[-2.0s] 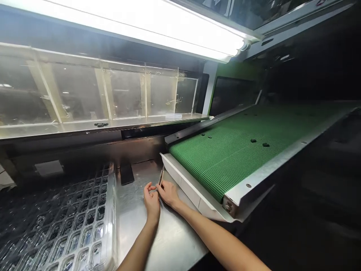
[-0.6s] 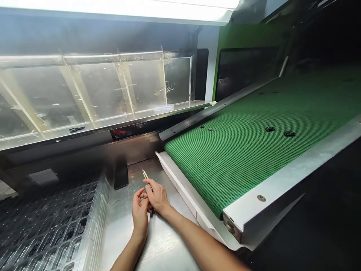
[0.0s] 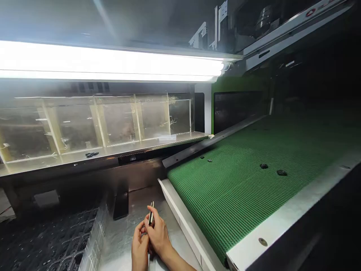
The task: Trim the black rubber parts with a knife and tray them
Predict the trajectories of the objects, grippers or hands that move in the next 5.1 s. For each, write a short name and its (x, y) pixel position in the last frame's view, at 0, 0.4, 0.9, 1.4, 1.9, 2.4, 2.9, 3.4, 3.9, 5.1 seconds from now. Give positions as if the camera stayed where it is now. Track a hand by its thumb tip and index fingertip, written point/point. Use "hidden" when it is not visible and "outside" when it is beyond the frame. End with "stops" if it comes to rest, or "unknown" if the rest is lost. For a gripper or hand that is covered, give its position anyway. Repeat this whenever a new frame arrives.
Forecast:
left hand: (151, 230)/(146, 221) (151, 230)/(147, 221) (150, 231)/(146, 222) (149, 231)/(145, 222) (149, 230)/(146, 222) (149, 229)/(145, 222) (149, 230)/(145, 223) (149, 230)/(146, 222) (149, 231)/(146, 224) (146, 229)/(138, 219)

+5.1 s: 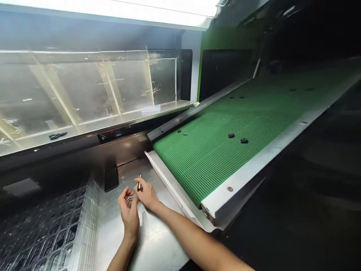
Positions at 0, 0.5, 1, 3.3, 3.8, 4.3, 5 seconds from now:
left hand: (136, 196)/(128, 189) (181, 137)/(177, 131) (178, 127)/(176, 128) (250, 144)/(241, 147) unknown

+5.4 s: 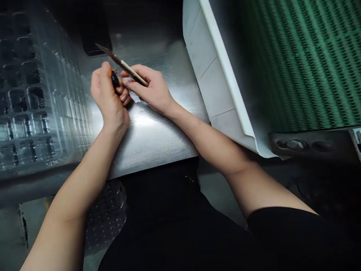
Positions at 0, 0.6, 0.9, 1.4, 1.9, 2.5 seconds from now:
utility knife: (124, 66) (115, 67) (121, 70) (130, 57) (139, 66) (136, 62)
larger black rubber part: (115, 79) (121, 83) (125, 85) (125, 86) (126, 87) (123, 80)
left hand: (100, 61)/(111, 75) (110, 68)/(115, 70) (110, 64)/(113, 76) (122, 64)/(124, 77) (111, 58)/(119, 85) (112, 65)/(120, 82)
right hand: (119, 79)/(123, 75) (117, 82)/(117, 76) (120, 82)/(126, 81) (122, 74)/(134, 76) (126, 78)/(133, 80) (124, 79)/(133, 79)

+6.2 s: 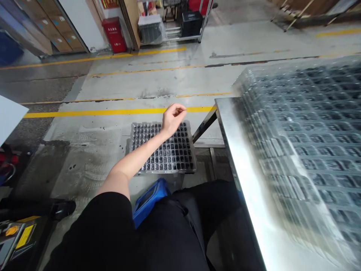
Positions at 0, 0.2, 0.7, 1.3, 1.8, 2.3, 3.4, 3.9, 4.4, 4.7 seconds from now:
left hand: (184, 113)/(184, 112) outside unknown

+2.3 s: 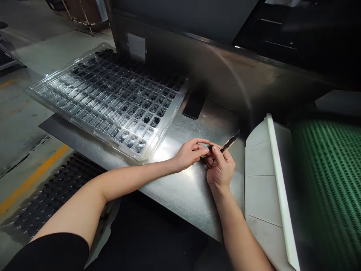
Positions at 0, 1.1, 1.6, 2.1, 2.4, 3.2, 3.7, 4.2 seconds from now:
utility knife: (228, 144) (223, 145) (218, 160) (217, 153) (217, 149) (215, 153) stops
small black rubber part: (210, 148) (208, 148) (207, 146) (207, 142) (210, 139) stops
left hand: (214, 151)/(211, 145) (209, 147)/(209, 148) (209, 149)/(212, 149) (211, 143)/(214, 142) (213, 141)/(214, 137) (211, 140)/(212, 138) stops
right hand: (214, 146)/(211, 145) (206, 150)/(211, 146) (234, 153)/(220, 140) unknown

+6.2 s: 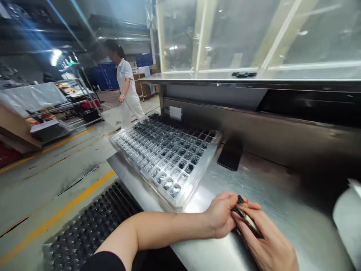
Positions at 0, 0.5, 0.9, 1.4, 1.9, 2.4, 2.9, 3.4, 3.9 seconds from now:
utility knife: (247, 221) (257, 222) (265, 222) (276, 223) (281, 223) (282, 220) (272, 218) (269, 223) (268, 221)
small black rubber part: (240, 199) (235, 201) (244, 214) (252, 206) (256, 211) (258, 211) (254, 204) stops
left hand: (241, 194)/(240, 198) (237, 195)/(240, 200) (254, 205)/(250, 214) (259, 206)/(251, 203) (256, 206)/(262, 207) (261, 211)/(265, 209) (255, 204)/(258, 201) (257, 204)/(255, 199) (255, 203)/(255, 201)

